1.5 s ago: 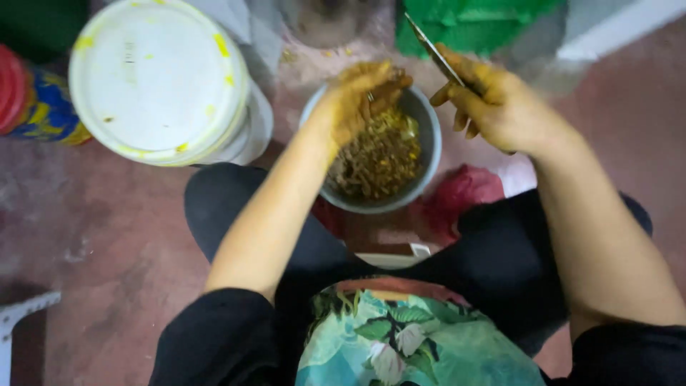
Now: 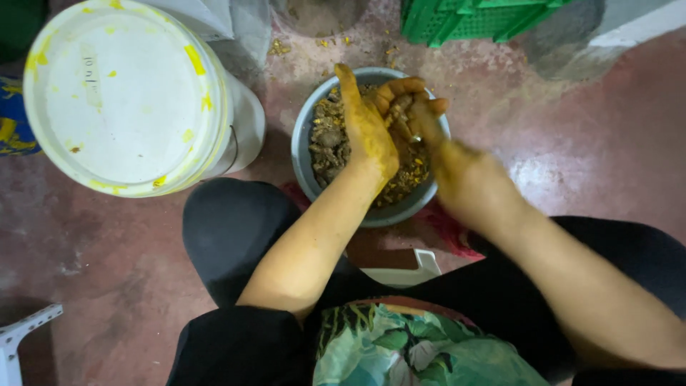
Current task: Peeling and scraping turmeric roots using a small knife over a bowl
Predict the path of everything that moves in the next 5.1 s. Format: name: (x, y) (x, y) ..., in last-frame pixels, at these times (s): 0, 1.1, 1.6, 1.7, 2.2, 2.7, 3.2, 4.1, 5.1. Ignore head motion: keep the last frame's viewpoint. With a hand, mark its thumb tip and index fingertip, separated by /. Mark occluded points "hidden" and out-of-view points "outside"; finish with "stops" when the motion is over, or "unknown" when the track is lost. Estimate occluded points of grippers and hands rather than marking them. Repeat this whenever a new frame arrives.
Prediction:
small knife: (422, 139) (426, 142) (431, 136) (425, 144) (431, 144) (427, 146) (408, 152) (424, 140) (498, 110)
left hand: (336, 72)/(419, 85) (372, 98)/(433, 87) (373, 117)/(433, 81) (376, 116)/(432, 81) (355, 101)/(433, 82) (330, 66)/(432, 73) (316, 68)/(405, 82) (369, 57)/(424, 74) (457, 106)/(466, 72)
right hand: (439, 153)/(422, 108) (441, 178)/(429, 110) (451, 170)/(436, 105) (447, 186)/(423, 136) (436, 187)/(430, 115) (439, 181)/(426, 124) (426, 190)/(400, 140) (456, 182)/(427, 126) (446, 149)/(522, 56)

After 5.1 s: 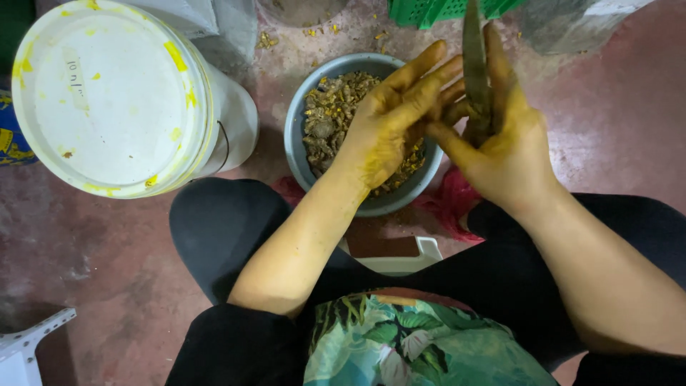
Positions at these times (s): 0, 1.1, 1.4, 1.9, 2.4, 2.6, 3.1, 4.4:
small knife: (477, 86) (422, 114) (424, 110) (427, 105) (402, 117) (428, 101) (418, 94) (405, 125)
turmeric root: hidden (417, 84) (415, 76) (384, 90) (385, 102) (388, 109) (396, 108) (370, 98)
left hand: (434, 85)/(444, 50) (399, 64)/(412, 65) (404, 71)/(414, 67) (377, 57)/(390, 77) (389, 75)/(405, 39) (397, 78)/(418, 44) (397, 65)/(407, 58) (277, 60)/(390, 75)
right hand: (428, 131)/(496, 27) (431, 133)/(435, 76) (434, 131)/(433, 73) (440, 126)/(429, 100) (416, 140)/(415, 117) (414, 128)/(442, 106) (390, 138)/(439, 110) (412, 145)/(431, 147)

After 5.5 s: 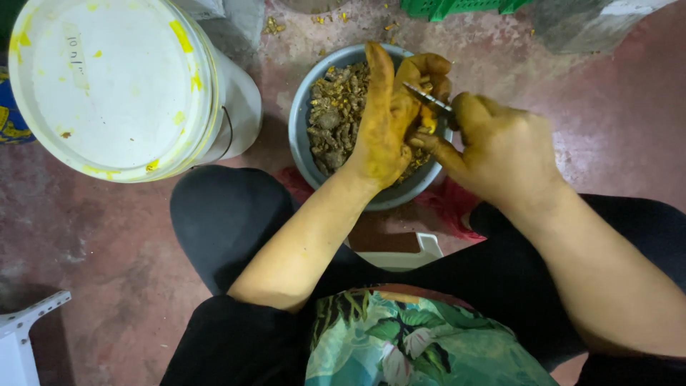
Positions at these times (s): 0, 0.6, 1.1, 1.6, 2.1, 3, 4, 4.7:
small knife: (443, 106) (449, 105) (433, 132) (449, 110) (432, 136) (490, 103) (464, 111) (452, 126)
turmeric root: (427, 112) (429, 110) (428, 109) (429, 119) (428, 116) (445, 100) (443, 108) (446, 107)
left hand: (367, 54)/(450, 73) (366, 53)/(447, 68) (340, 55)/(431, 67) (345, 52)/(423, 78) (350, 55)/(421, 79) (390, 82)/(448, 67) (437, 77)/(460, 67) (442, 79)/(460, 72)
right hand: (423, 135)/(470, 125) (412, 147)/(479, 128) (408, 139)/(453, 142) (412, 158)/(465, 122) (404, 144)/(456, 143) (439, 124)/(468, 101) (426, 134)/(484, 116) (433, 133)/(482, 132)

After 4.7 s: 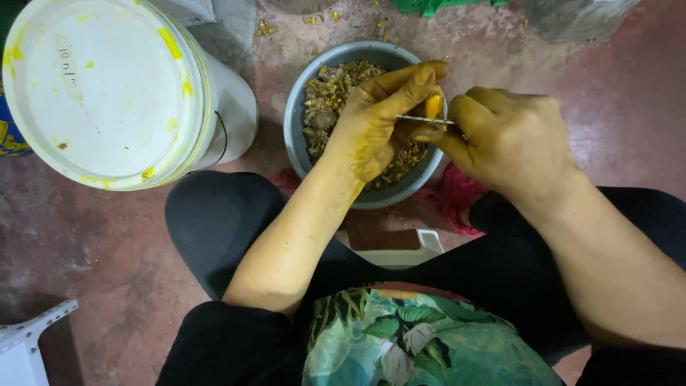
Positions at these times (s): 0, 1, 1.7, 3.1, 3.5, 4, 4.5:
small knife: (442, 122) (457, 102) (455, 101) (448, 111) (454, 102) (444, 120) (453, 111)
left hand: (427, 76)/(446, 68) (430, 82)/(452, 60) (429, 90)/(449, 67) (425, 77)/(445, 58) (430, 88)/(447, 57) (429, 85)/(447, 68) (434, 88)/(450, 74)
right hand: (422, 130)/(472, 127) (426, 123)/(472, 94) (419, 142)/(469, 95) (418, 129)/(458, 108) (419, 132)/(465, 100) (422, 135)/(467, 121) (420, 144)/(474, 116)

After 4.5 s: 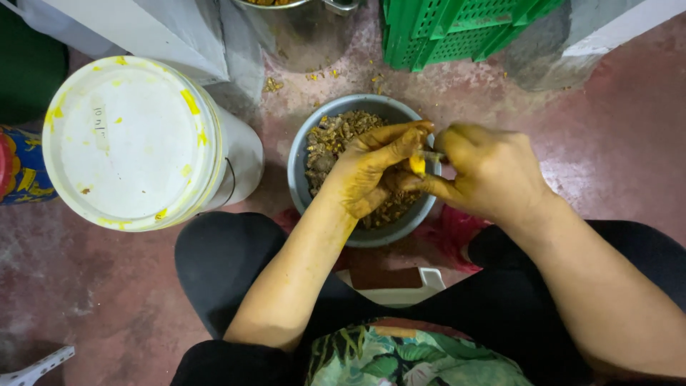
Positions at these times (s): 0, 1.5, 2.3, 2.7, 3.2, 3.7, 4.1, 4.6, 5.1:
small knife: (434, 155) (465, 125) (463, 137) (432, 152) (423, 172) (436, 154) (427, 171) (433, 162) (438, 162)
turmeric root: (417, 158) (403, 137) (419, 136) (408, 154) (408, 149) (417, 156) (414, 151) stops
left hand: (415, 137)/(429, 125) (396, 115)/(416, 106) (404, 130)/(407, 115) (408, 136)/(426, 123) (405, 129)/(417, 123) (415, 137)/(421, 123) (412, 133)/(418, 126) stops
right hand: (407, 184)/(453, 159) (456, 136)/(457, 113) (429, 152)/(432, 141) (411, 184)/(442, 147) (408, 178)/(437, 167) (405, 186)/(447, 150) (405, 183)/(442, 167) (401, 187)/(442, 156) (411, 178)/(439, 164)

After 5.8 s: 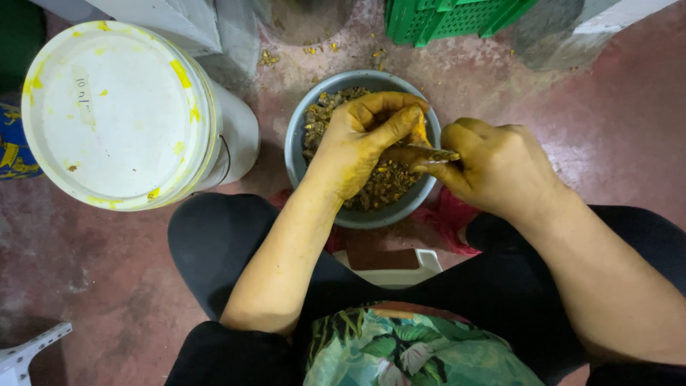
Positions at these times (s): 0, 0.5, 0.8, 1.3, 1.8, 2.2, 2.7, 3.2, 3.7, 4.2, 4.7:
small knife: (439, 157) (449, 137) (452, 141) (441, 159) (442, 167) (439, 168) (450, 149) (446, 138) (478, 144) (514, 103) (481, 108)
turmeric root: (419, 131) (427, 139) (429, 135) (424, 138) (422, 146) (421, 146) (428, 125) (414, 110) (409, 107) (489, 190) (478, 204)
left hand: (416, 114)/(425, 110) (421, 121)/(434, 108) (420, 118)/(434, 107) (424, 118)/(428, 121) (424, 120)/(429, 127) (422, 120)/(425, 126) (420, 111)/(428, 118) (413, 111)/(425, 95) (403, 103)/(420, 88) (491, 205)/(493, 195) (488, 217)/(486, 198)
right hand: (423, 164)/(458, 154) (415, 176)/(453, 143) (419, 174)/(449, 145) (417, 172)/(459, 153) (414, 178)/(462, 165) (412, 175)/(447, 157) (428, 160)/(457, 157) (443, 159)/(450, 145) (457, 140)/(446, 127) (511, 74)/(495, 57) (462, 153)/(448, 70)

